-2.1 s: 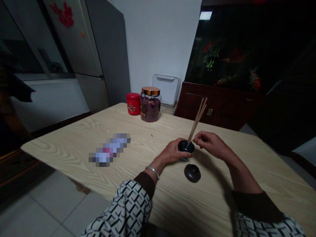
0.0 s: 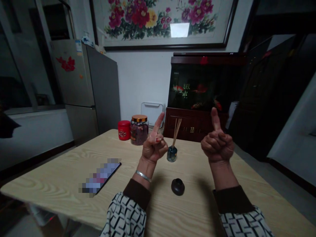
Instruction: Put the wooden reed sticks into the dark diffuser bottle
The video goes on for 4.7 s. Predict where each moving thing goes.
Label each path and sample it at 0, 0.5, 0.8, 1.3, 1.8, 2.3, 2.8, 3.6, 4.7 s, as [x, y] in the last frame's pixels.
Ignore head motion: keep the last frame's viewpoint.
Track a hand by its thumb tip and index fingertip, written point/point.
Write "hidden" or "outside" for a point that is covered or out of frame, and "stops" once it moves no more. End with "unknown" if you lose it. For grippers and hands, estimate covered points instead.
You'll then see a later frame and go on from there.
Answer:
dark glass diffuser bottle: [172, 154] [172, 154] [171, 154] [170, 161] [169, 163] stops
round dark bottle cap: [178, 187] [178, 187] [178, 187] [178, 187] [178, 187] [178, 186] [178, 147] [172, 152] [173, 153]
bunch of wooden reed sticks: [176, 132] [176, 132] [176, 132] [176, 138] [192, 149] [178, 165] stops
left hand: [161, 140]/[161, 115] [160, 146]/[160, 132] [166, 156]/[164, 151] [174, 169]/[170, 153] [174, 169]/[171, 156] stops
right hand: [218, 131]/[215, 110] [199, 139]/[194, 129] [172, 150]/[175, 144] [168, 154]/[169, 151] [196, 152]/[199, 157] [182, 183]/[179, 171] [176, 147]/[178, 141] [170, 156]/[172, 147] [172, 158]/[168, 148]

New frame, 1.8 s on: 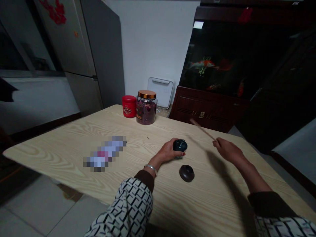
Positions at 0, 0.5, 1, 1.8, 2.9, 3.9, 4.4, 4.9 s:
round dark bottle cap: [187, 173] [187, 173] [195, 133] [185, 137] [186, 138] [184, 139] stops
bunch of wooden reed sticks: [212, 138] [219, 168] stops
right hand: [213, 141]/[216, 146] [195, 171]/[191, 158] [194, 133]/[197, 126] [184, 142]/[187, 131] [185, 144]/[182, 132] [188, 146]/[192, 127] [191, 138]/[195, 126] [182, 142]/[182, 134]

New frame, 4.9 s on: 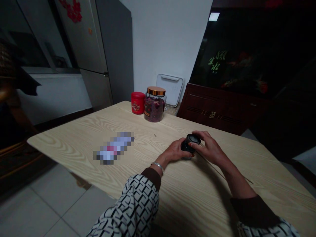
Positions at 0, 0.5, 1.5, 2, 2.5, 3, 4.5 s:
dark glass diffuser bottle: [188, 148] [190, 152] [200, 158] [200, 158] [193, 155] [189, 154] [189, 153]
round dark bottle cap: [193, 140] [194, 143] [205, 145] [205, 145] [195, 142] [194, 144] [215, 140]
left hand: [194, 157]/[192, 143] [190, 160]/[187, 143] [188, 86]/[189, 125] [178, 107]/[180, 132] unknown
right hand: [192, 143]/[192, 134] [197, 144]/[200, 135] outside/[297, 141] [256, 122]/[240, 149] [189, 142]/[196, 140] [191, 148]/[192, 136] [212, 143]/[213, 132]

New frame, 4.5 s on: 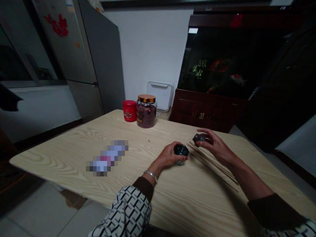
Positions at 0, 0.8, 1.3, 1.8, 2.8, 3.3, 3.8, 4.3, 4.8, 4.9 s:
round dark bottle cap: [200, 139] [180, 173] stops
wooden reed stick: hidden [212, 171] [207, 165] [209, 123] [192, 129] stops
wooden reed stick: hidden hidden hidden hidden [210, 155] [210, 156] [219, 123] [208, 121] [193, 127] [193, 127]
right hand: [197, 142]/[199, 132] [188, 167]/[191, 164] [208, 164]/[206, 166] [206, 125]/[206, 126] [208, 151]/[208, 151] [209, 154]/[209, 155] [217, 128]/[218, 125] [202, 126]/[205, 125] [200, 144]/[201, 145] [203, 151]/[205, 152]

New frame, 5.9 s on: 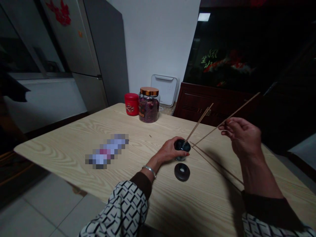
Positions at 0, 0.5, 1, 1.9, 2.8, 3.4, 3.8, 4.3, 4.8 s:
wooden reed stick: [226, 120] [225, 113] [201, 121] [201, 123] hidden hidden hidden hidden hidden
wooden reed stick: hidden [213, 159] [213, 159] [213, 158] [211, 121] [199, 123] hidden hidden hidden
wooden reed stick: hidden hidden hidden hidden [212, 161] [212, 161] [213, 160] [232, 113] [200, 122]
right hand: [226, 121]/[226, 122] [217, 120]/[219, 121] [195, 129]/[197, 131] [210, 157]/[209, 156] [206, 125]/[208, 123] [212, 157]/[212, 156] [212, 156]/[212, 156] [225, 119]/[226, 120] [195, 132]/[196, 133]

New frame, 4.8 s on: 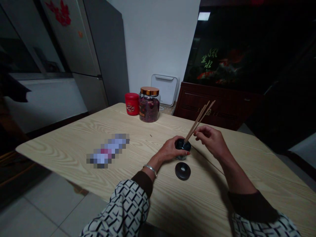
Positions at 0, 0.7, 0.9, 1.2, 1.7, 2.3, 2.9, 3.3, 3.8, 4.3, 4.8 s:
dark glass diffuser bottle: [183, 149] [183, 148] [183, 149] [183, 148] [183, 149] [183, 147] [186, 135] stops
wooden reed stick: [215, 166] [212, 161] [213, 144] [239, 112] [209, 117] [200, 121] hidden hidden hidden hidden hidden
left hand: [189, 154]/[186, 139] [190, 154]/[186, 139] [190, 154]/[186, 139] [189, 154]/[186, 139] [190, 154]/[186, 139] [187, 160]/[182, 135] [179, 147]/[179, 138] [190, 135]/[192, 105] [187, 116]/[180, 76] [178, 124]/[178, 105] [181, 142]/[177, 131]
right hand: [196, 131]/[197, 132] [210, 160]/[210, 158] [214, 143]/[215, 145] [231, 118]/[232, 119] [201, 127]/[202, 128] [184, 149]/[183, 140] [191, 138]/[193, 134] [245, 125]/[238, 99] outside/[311, 60] [238, 122]/[227, 107] [182, 135]/[184, 129]

